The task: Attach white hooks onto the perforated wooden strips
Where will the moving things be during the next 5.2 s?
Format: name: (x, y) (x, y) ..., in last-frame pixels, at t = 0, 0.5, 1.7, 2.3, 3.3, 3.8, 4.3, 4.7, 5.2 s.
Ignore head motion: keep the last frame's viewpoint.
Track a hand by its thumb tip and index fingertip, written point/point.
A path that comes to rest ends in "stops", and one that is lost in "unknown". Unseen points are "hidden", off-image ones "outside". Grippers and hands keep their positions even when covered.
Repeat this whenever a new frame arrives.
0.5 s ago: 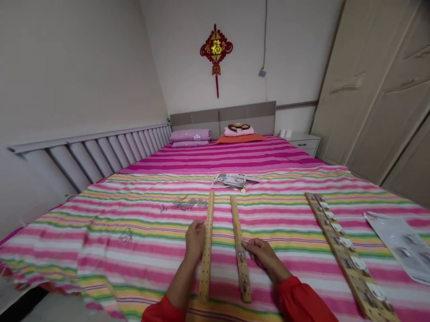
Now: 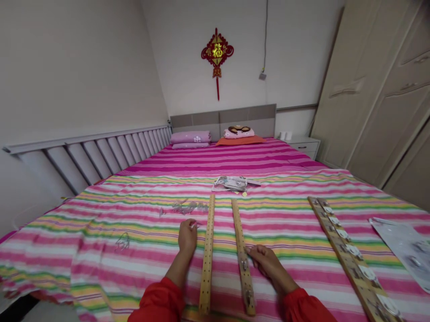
clear adhesive hook: (199, 224) (198, 221) (203, 215) (238, 234) (241, 239) (240, 241) stops
left hand: (194, 224)/(195, 221) (194, 223)/(196, 224) (198, 220)/(196, 224) (236, 230)/(230, 233) (237, 236)/(235, 235) (239, 237)/(236, 237) (239, 236)/(235, 238) (240, 232)/(236, 235) (209, 214)/(209, 213)
right hand: (245, 245)/(254, 257) (246, 245)/(254, 257) (248, 246)/(255, 256) (247, 236)/(247, 241) (245, 239)/(249, 245) (245, 240)/(249, 246) (244, 241)/(240, 230) (242, 241)/(237, 230) (247, 233)/(246, 236)

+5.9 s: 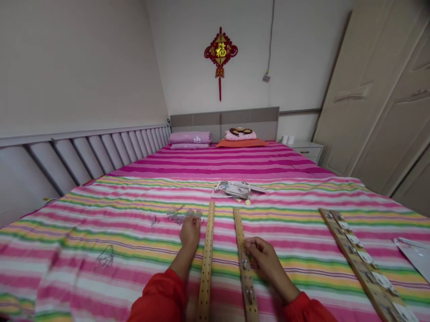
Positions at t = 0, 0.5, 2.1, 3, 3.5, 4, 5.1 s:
clear adhesive hook: (197, 216) (214, 237) (244, 242) stops
left hand: (197, 219)/(198, 222) (211, 245)/(208, 247) (243, 236)/(239, 239) (239, 237)/(237, 241) (238, 227)/(236, 225) (234, 223)/(235, 227) (199, 210)/(197, 213)
right hand: (244, 242)/(245, 246) (241, 253)/(241, 261) (248, 237)/(251, 241) (244, 234)/(248, 239) (245, 236)/(249, 240) (249, 232)/(249, 241) (249, 231)/(250, 242)

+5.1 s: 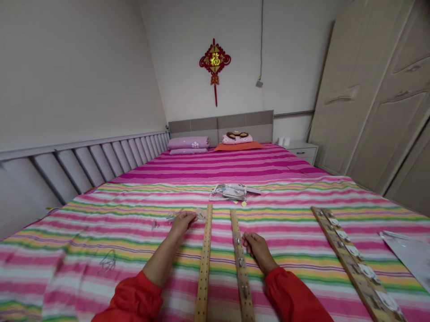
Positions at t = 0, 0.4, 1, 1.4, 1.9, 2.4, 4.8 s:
clear adhesive hook: (200, 216) (220, 228) (230, 225) (240, 226) (239, 226) (236, 225) (235, 226)
left hand: (196, 212)/(194, 216) (215, 226)/(212, 226) (229, 227)/(240, 232) (238, 235)/(240, 232) (237, 221)/(233, 221) (234, 221)/(233, 221) (190, 215)/(193, 215)
right hand: (244, 231)/(245, 241) (241, 232)/(241, 241) (234, 239)/(236, 235) (242, 233)/(244, 237) (244, 230)/(246, 234) (241, 223)/(243, 228) (240, 221)/(244, 232)

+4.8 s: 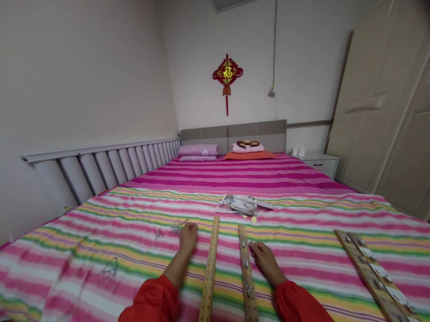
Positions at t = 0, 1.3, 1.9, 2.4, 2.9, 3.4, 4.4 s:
clear adhesive hook: (185, 225) (195, 231) (228, 260) (234, 282) (249, 304) (257, 299) (246, 234)
left hand: (196, 227)/(199, 227) (195, 235)/(195, 236) (218, 272)/(221, 269) (222, 268)/(219, 269) (237, 282)/(243, 287) (252, 284)/(255, 278) (245, 230)/(241, 231)
right hand: (249, 240)/(254, 252) (252, 240)/(255, 250) (240, 256)/(237, 252) (255, 269)/(248, 262) (255, 290)/(248, 278) (257, 278)/(252, 274) (249, 229)/(250, 233)

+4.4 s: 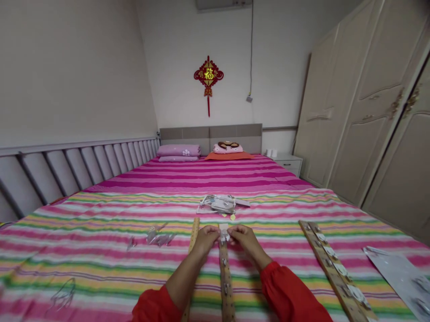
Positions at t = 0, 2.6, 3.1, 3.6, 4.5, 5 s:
perforated wooden strip with several hooks: (225, 275) (225, 275) (225, 275) (225, 275) (226, 285) (260, 285)
right hand: (227, 229)/(229, 232) (227, 235)/(227, 229) (228, 223)/(229, 231) (234, 248)/(234, 253) outside outside

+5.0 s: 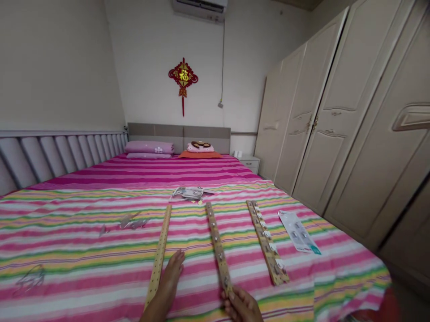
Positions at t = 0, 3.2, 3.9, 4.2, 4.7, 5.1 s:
perforated wooden strip with several hooks: (217, 246) (249, 225) stops
clear adhesive hook: hidden (161, 218) (187, 215) (190, 212) stops
left hand: (182, 257)/(182, 249) (160, 219)/(158, 221) (186, 215)/(185, 217) (187, 211)/(187, 213) unknown

